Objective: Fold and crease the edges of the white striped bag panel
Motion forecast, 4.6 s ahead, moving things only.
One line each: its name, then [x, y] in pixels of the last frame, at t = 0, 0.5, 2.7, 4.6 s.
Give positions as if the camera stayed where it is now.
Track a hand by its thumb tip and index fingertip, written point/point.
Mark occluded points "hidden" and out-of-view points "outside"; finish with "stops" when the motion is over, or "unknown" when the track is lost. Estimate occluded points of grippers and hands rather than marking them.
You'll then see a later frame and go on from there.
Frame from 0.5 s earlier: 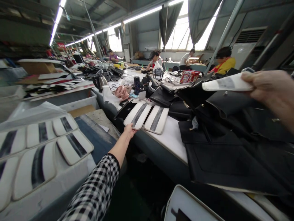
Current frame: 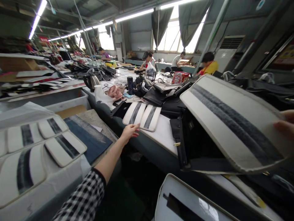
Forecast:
white slotted bag mould: [193, 204] [193, 204] [193, 204] outside
white striped bag panel with black lining: hidden [243, 192] outside outside
left hand: [141, 124]/[141, 126] [216, 171]/[208, 161] [152, 204]/[154, 190] [161, 177]/[176, 186]

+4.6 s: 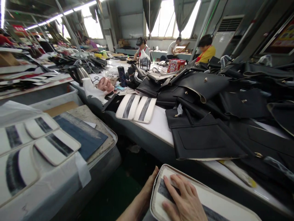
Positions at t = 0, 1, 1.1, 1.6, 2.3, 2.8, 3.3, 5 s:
white slotted bag mould: [202, 206] [206, 214] [206, 215] outside outside outside [210, 219] hidden
white striped bag panel with black lining: [202, 207] [210, 214] [211, 215] [215, 219] [217, 220] [217, 220] [214, 216] [212, 213]

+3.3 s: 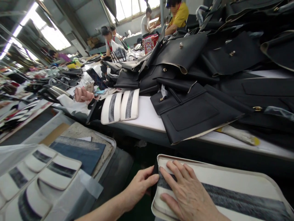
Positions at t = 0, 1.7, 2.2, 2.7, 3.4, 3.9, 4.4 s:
white slotted bag mould: [216, 195] hidden hidden hidden [201, 190] [199, 187] [199, 190]
white striped bag panel with black lining: [216, 195] [214, 190] [219, 196] [211, 194] [203, 191] [200, 188] [201, 192]
left hand: [159, 175]/[164, 165] outside outside outside outside outside outside

